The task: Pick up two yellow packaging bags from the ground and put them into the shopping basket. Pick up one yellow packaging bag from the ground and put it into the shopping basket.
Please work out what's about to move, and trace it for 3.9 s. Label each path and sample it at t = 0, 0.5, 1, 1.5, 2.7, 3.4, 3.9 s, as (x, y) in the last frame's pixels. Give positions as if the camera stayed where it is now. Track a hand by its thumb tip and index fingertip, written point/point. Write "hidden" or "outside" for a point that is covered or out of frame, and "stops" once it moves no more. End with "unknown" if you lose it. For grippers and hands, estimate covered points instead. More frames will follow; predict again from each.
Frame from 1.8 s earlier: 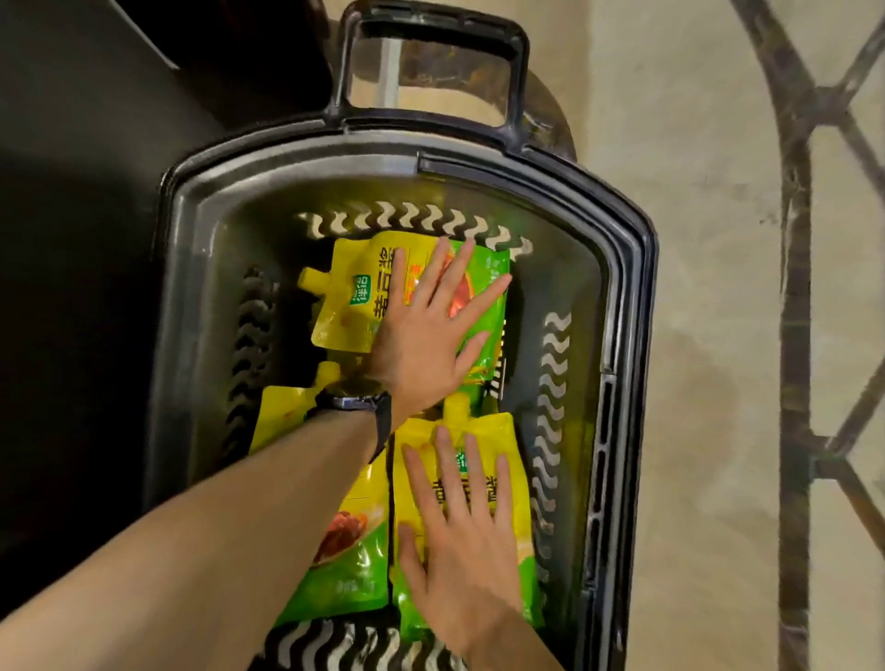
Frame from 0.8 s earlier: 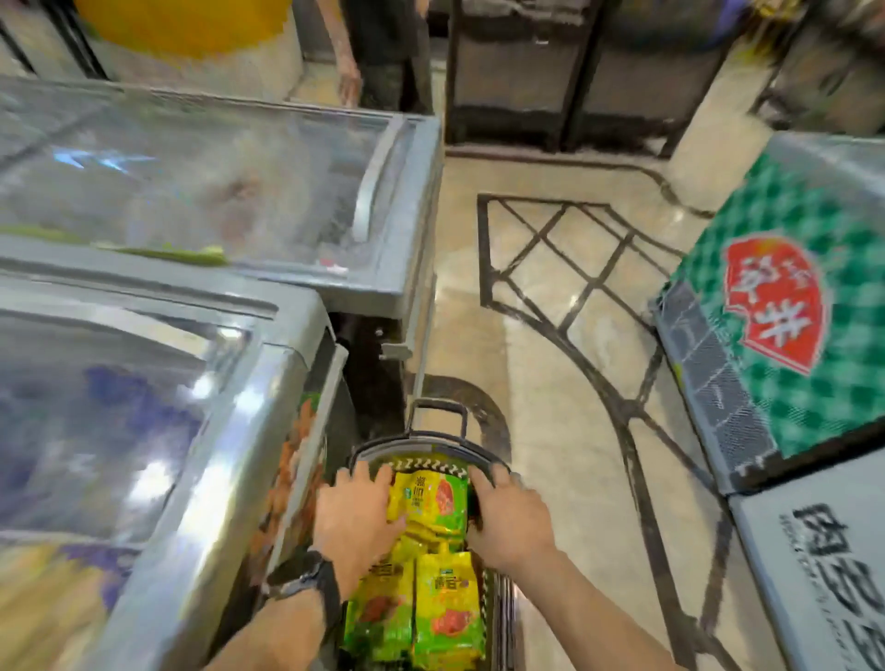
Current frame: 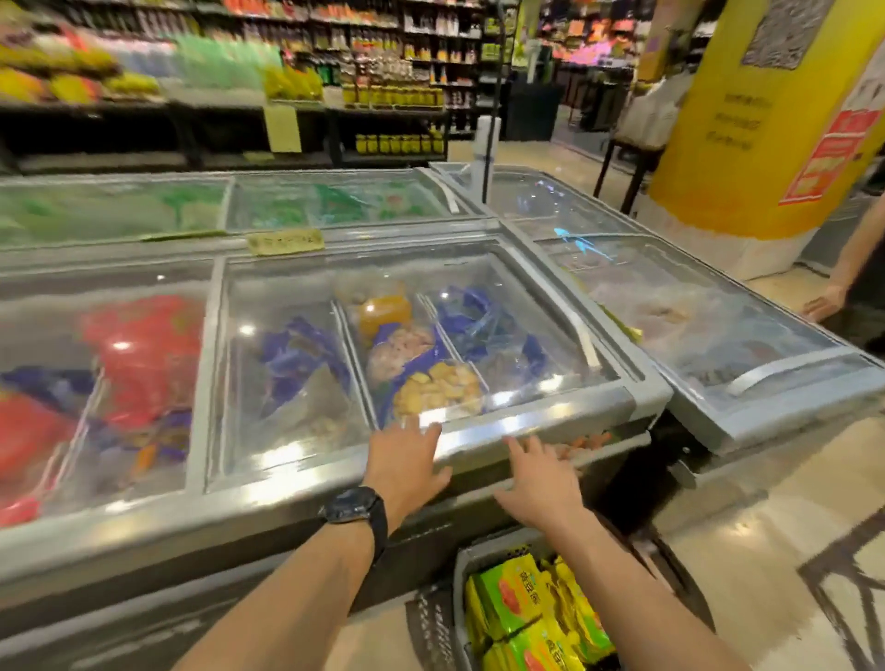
left hand: (453, 462)/(434, 427) outside unknown
right hand: (495, 485)/(503, 436) outside unknown

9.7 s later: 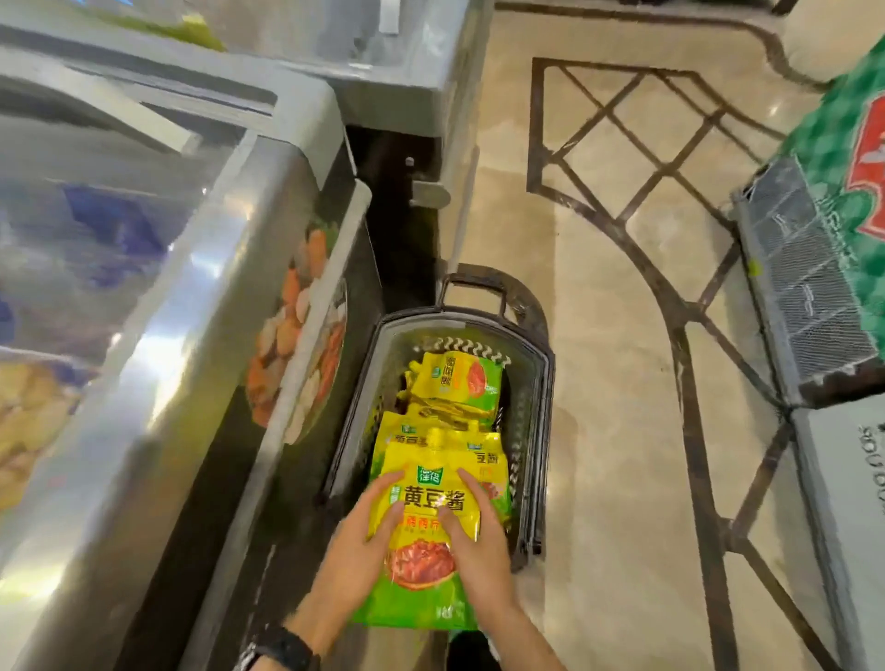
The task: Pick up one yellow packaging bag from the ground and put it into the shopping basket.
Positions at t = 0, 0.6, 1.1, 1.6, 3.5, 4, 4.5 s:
yellow and green spouted sauce pouch: (423, 537) (415, 447) (410, 453) (415, 458) stops
left hand: (400, 503)/(408, 472) (400, 440)/(400, 415) (425, 456)/(424, 428) (442, 441)/(426, 422) (437, 492)/(433, 453) unknown
right hand: (440, 507)/(457, 469) (419, 445)/(433, 416) (465, 478)/(475, 450) (451, 479)/(461, 445) (455, 382)/(438, 355) (514, 367)/(482, 340) (518, 346)/(487, 336)

